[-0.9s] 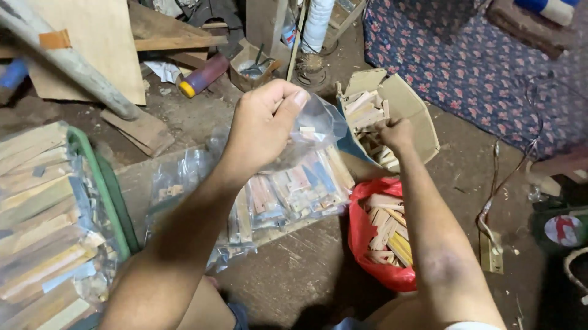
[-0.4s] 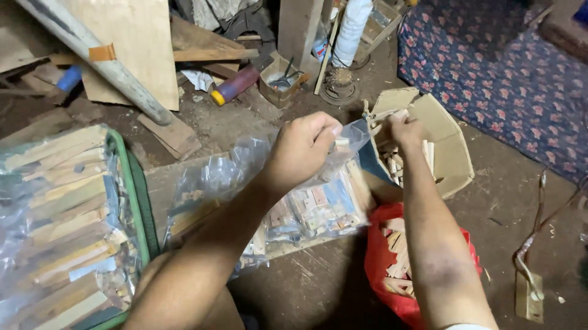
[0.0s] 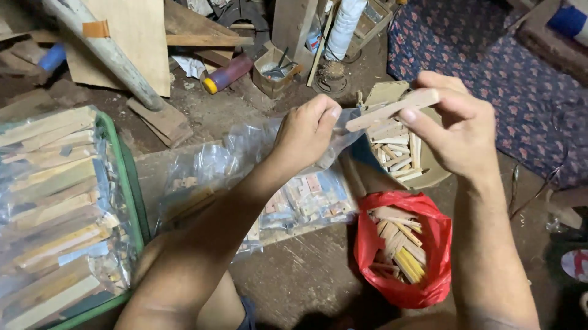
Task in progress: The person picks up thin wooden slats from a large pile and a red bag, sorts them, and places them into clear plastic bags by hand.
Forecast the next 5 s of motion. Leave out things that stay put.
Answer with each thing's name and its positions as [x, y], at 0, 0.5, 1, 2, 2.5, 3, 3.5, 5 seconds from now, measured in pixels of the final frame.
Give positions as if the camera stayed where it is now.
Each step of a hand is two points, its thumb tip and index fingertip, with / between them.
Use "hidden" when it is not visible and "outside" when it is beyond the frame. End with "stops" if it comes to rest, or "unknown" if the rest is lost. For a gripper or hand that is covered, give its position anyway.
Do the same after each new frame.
clear plastic bag of wooden slats: [333, 142] [319, 159] [333, 193] [303, 180] [272, 223] [180, 211] outside outside
thin pale wooden slat: [392, 110] [340, 132] hidden hidden hidden hidden hidden hidden
left hand: [332, 114]/[334, 115] [329, 117]/[334, 119] [328, 213]/[311, 144] [312, 225]/[301, 202] [278, 207]/[276, 183] [98, 181]/[106, 173] outside outside
right hand: [408, 119]/[416, 90] [332, 153]/[327, 139] [344, 182]/[349, 173] [301, 226]/[310, 199] [282, 256]/[286, 244] [238, 216]/[251, 224] [78, 289]/[88, 278] outside

